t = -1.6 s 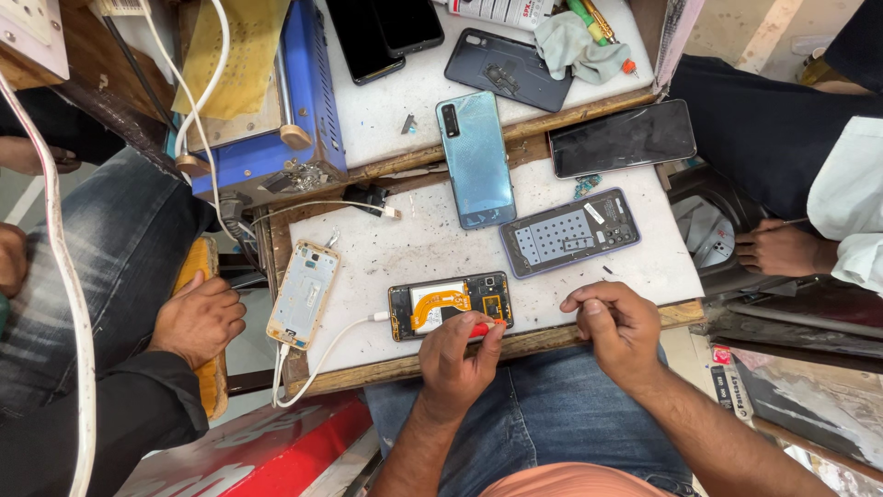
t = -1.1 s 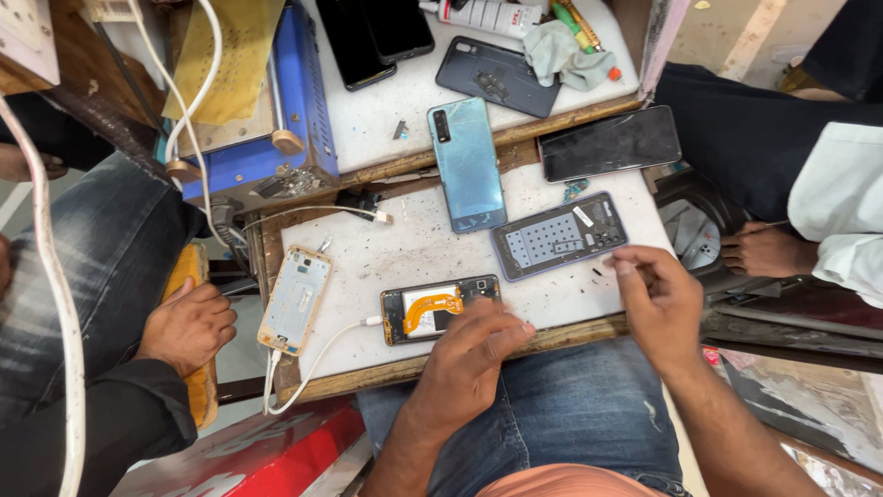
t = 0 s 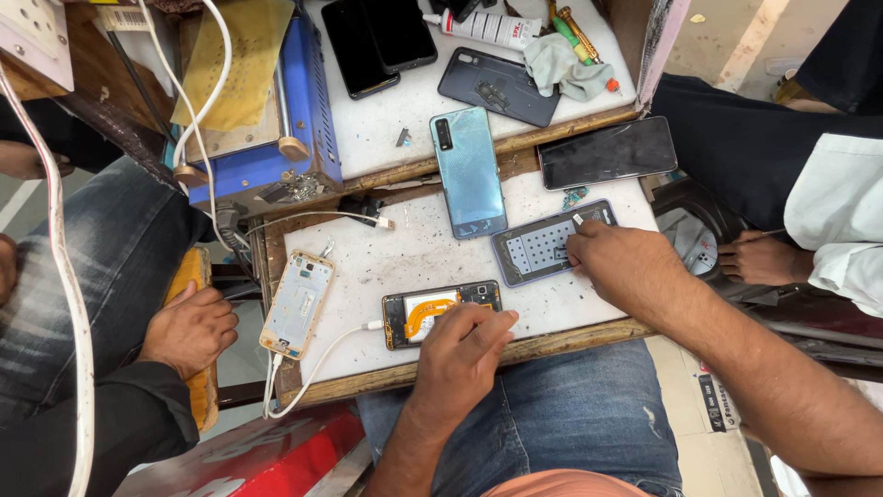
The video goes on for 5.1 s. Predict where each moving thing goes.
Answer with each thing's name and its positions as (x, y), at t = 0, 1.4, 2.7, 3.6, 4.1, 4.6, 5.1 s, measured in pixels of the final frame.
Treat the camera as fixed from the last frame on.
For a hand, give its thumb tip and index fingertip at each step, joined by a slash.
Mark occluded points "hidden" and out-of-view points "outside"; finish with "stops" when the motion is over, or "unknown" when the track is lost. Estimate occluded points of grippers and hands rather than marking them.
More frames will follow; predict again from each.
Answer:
red precision screwdriver: hidden (498, 270) (481, 279) (491, 298) (502, 309) (519, 316) (437, 330)
left hand: (509, 339)/(519, 313) (515, 279)/(489, 241) (499, 284)/(453, 248) (506, 304)/(462, 269) (523, 310)/(484, 286) (538, 316)/(511, 304) (460, 320)/(435, 318)
right hand: (575, 270)/(578, 258) (559, 309)/(559, 303) (531, 301)/(531, 287) (544, 312)/(547, 304) (542, 317)/(548, 306) (546, 316)/(549, 305) (536, 321)/(542, 287)

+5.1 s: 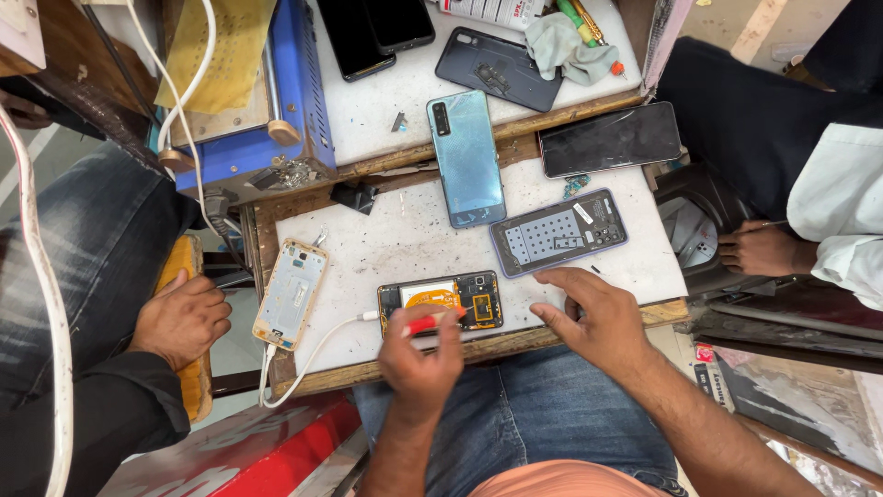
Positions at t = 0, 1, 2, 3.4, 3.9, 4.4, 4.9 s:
red precision screwdriver: (433, 320) (387, 321) (370, 320) (388, 308) (375, 307) (366, 299) (522, 246)
left hand: (457, 310)/(432, 308) (408, 313)/(357, 314) (391, 312)/(348, 307) (387, 314)/(384, 289) (387, 317)/(375, 296) (372, 309)/(352, 278) (530, 256)/(512, 218)
right hand: (533, 311)/(540, 276) (544, 305)/(542, 294) (550, 303)/(549, 293) (601, 263)/(609, 244) (604, 258)/(605, 239) (593, 265)/(601, 250) (589, 268)/(598, 259)

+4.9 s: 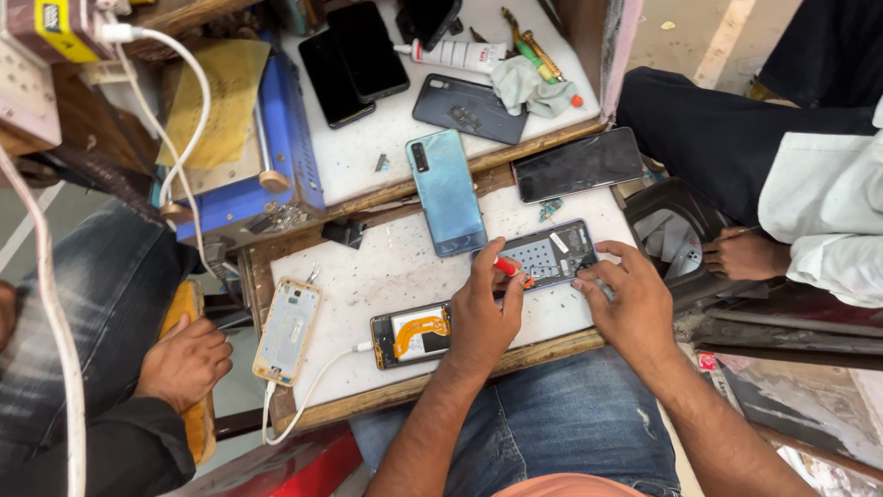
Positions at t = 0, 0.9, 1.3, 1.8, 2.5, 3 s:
red precision screwdriver: (510, 269) (506, 268) (482, 270) (431, 322) (450, 319) (461, 318)
left hand: (520, 278)/(499, 243) (517, 274)/(493, 239) (494, 275)/(455, 243) (446, 324)/(400, 298) (465, 321)/(421, 293) (474, 321)/(432, 293)
right hand: (579, 285)/(586, 276) (581, 288)/(589, 280) (582, 284)/(587, 271) (491, 339)/(487, 318) (532, 324)/(533, 313) (538, 318)/(536, 309)

